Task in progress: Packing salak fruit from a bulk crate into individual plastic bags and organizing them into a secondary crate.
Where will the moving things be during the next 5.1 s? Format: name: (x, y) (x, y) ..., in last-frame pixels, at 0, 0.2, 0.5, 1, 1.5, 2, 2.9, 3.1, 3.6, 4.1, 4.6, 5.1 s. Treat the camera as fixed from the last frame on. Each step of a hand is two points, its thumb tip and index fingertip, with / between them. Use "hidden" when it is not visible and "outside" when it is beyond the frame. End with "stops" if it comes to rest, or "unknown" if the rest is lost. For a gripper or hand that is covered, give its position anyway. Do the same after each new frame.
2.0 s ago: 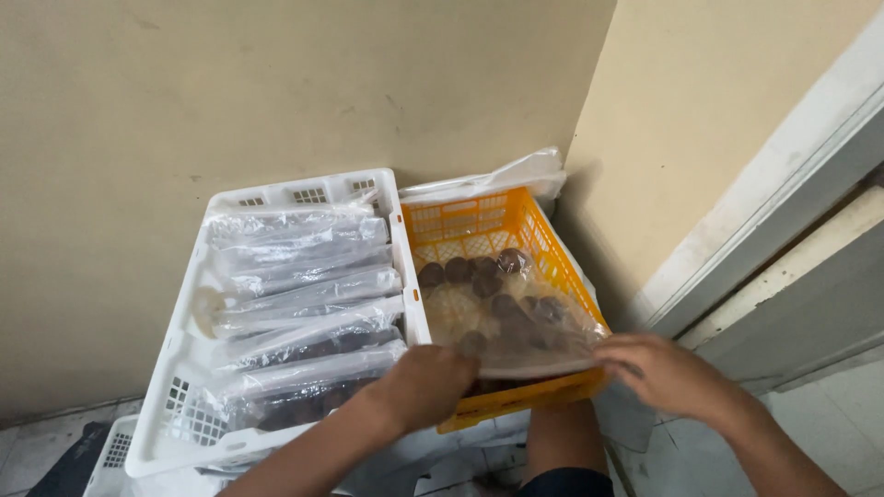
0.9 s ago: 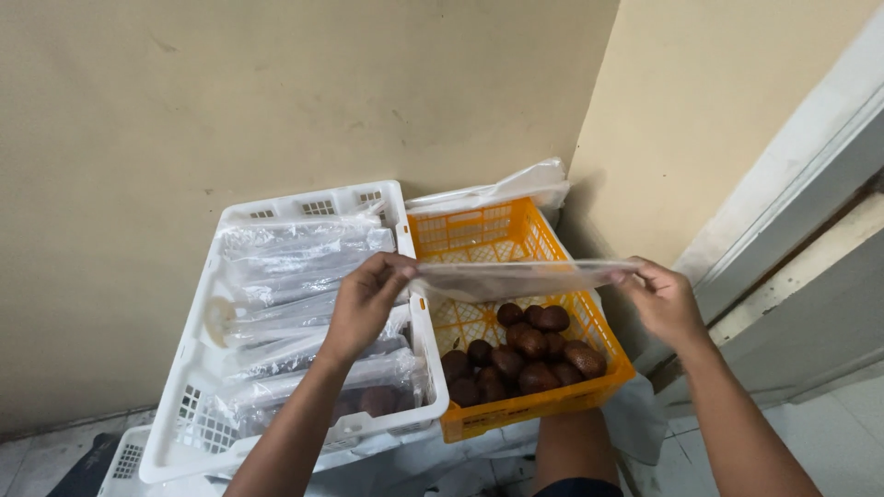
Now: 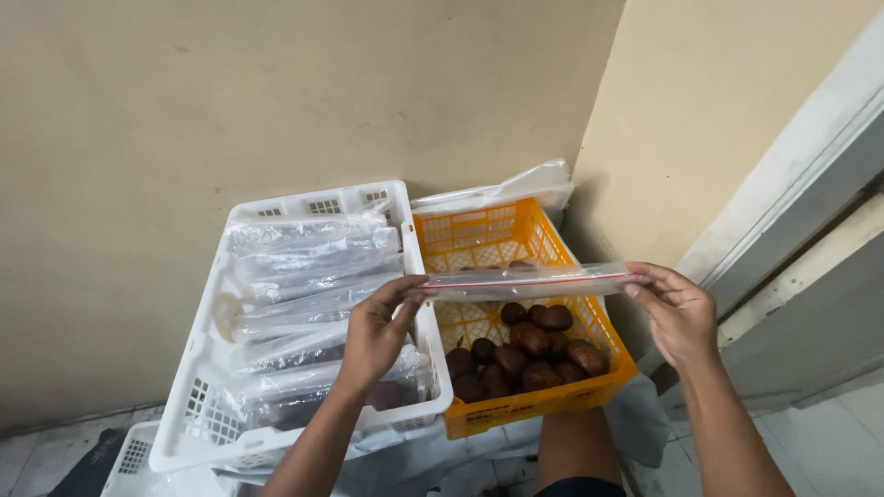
clear zip bag of salak fruit: (519, 282) (512, 288) (509, 291) (510, 296) (507, 300) (508, 302) (509, 319) (503, 312) (511, 296) (511, 279) (502, 283) (530, 285)
left hand: (420, 299)/(427, 279) (424, 306)/(430, 297) (420, 311)/(424, 308) (421, 324)/(421, 303) (424, 328)/(427, 316) (462, 349)/(465, 337) (489, 366)/(482, 360) (495, 354)/(491, 353) (482, 325)/(477, 304) (471, 279)/(460, 263) (430, 274)/(432, 247) (521, 286)/(499, 277)
right hand: (624, 290)/(630, 267) (629, 292)/(627, 278) (630, 294)/(622, 289) (612, 317)/(609, 290) (616, 307)/(609, 300) (618, 306)/(607, 301) (581, 355)/(568, 356) (556, 361)/(546, 350) (562, 312)/(553, 304) (576, 273)/(551, 259) (578, 282)/(554, 266) (557, 302)/(548, 269)

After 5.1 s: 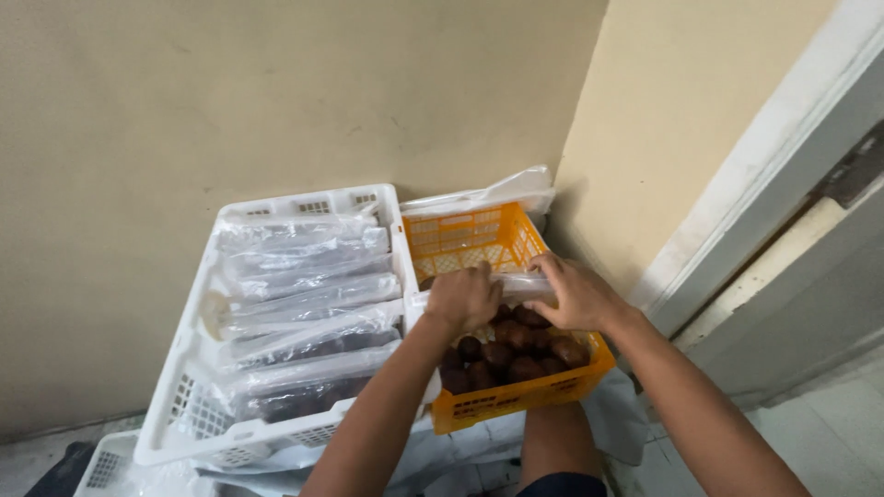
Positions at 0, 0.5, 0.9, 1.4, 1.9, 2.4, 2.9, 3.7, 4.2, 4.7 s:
clear zip bag of salak fruit: (511, 287) (508, 278) (502, 284) (498, 281) (496, 287) (499, 286) (495, 287) (496, 285) (486, 292) (485, 285)
left hand: (503, 288)/(482, 281) (476, 275)/(474, 269) (485, 288)/(464, 271) (472, 277)/(466, 268) (476, 301)/(471, 277) (477, 282)/(473, 276) (484, 298)/(482, 278) (479, 287)/(477, 277) (473, 286)/(466, 292) (479, 282)/(462, 273)
right hand: (537, 303)/(529, 272) (558, 269)/(538, 261) (533, 294)/(535, 269) (539, 279)/(520, 263) (513, 294)/(521, 268) (537, 276)/(521, 267) (502, 288)/(507, 269) (520, 285)/(507, 279) (498, 296)/(493, 277) (493, 296)/(485, 280)

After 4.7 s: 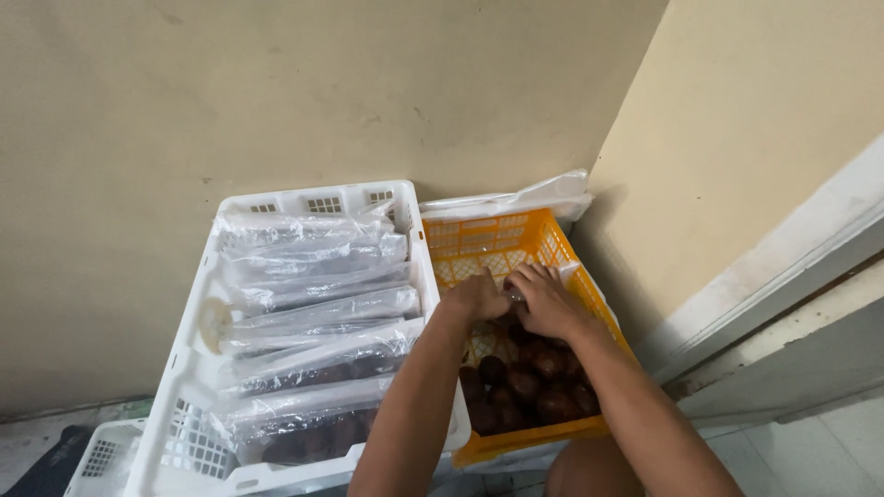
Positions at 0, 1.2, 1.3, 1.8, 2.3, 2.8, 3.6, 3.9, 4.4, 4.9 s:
clear zip bag of salak fruit: (511, 297) (493, 296) (487, 290) (501, 261) (504, 254) (502, 260) (420, 183) (291, 182) (292, 214) (317, 212)
rolled plastic bag of salak fruit: (311, 233) (311, 233) (311, 233) (318, 247) (313, 243) (310, 244) (319, 256) stops
left hand: (507, 296)/(486, 281) (475, 254)/(480, 237) (430, 222)/(432, 206) (347, 228)/(333, 237) (345, 217)/(321, 206) (380, 228)/(362, 208) (250, 267)/(227, 268) (233, 263)/(219, 278) (234, 263)/(222, 281) (238, 265)/(230, 274)
right hand: (519, 308)/(510, 290) (511, 287)/(507, 286) (511, 279)/(508, 278) (532, 251)/(532, 255) (537, 246)/(538, 250) (531, 252)/(533, 257) (453, 155)/(454, 163) (308, 150)/(317, 157) (300, 200)/(311, 185) (407, 300)/(404, 290)

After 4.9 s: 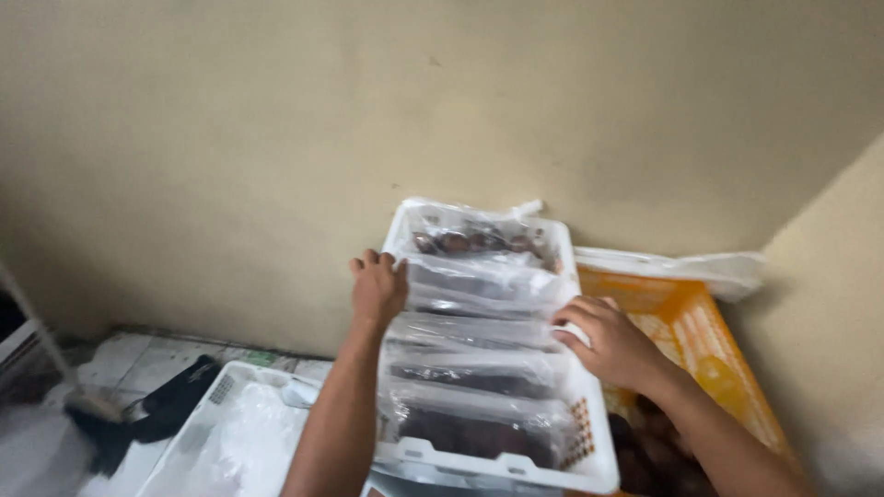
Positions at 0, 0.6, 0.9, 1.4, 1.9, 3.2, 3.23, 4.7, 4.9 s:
empty clear zip bag: hidden hidden hidden hidden hidden (660, 268) (656, 269) (670, 249) (690, 231)
left hand: (404, 264)/(392, 270) (377, 273)/(378, 269) (484, 264)/(493, 254) (642, 270)/(659, 248) (616, 264)/(612, 261) (607, 307)/(604, 309) (604, 309)/(603, 309) (603, 340)/(605, 341) (604, 335)/(607, 336)
right hand: (556, 336)/(553, 326) (674, 398)/(659, 392) (650, 396)/(639, 392) (712, 279)/(707, 253) (716, 277)/(707, 265) (729, 270)/(734, 278) (727, 273)/(731, 281) (733, 291)/(742, 290) (776, 246)/(787, 247)

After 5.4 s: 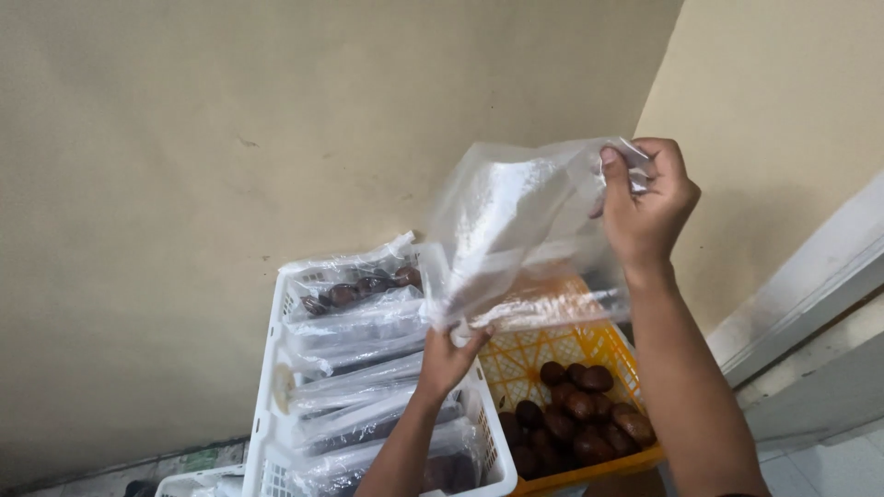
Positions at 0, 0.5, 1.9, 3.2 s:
empty clear zip bag: (528, 237) (517, 258) (519, 289) (503, 275)
left hand: (499, 340)/(478, 309) (454, 310)/(461, 322) (508, 341)/(475, 324) (445, 307)/(433, 296)
right hand: (609, 149)/(620, 156) (504, 337)/(513, 288) (519, 340)/(520, 344) (578, 306)/(584, 300)

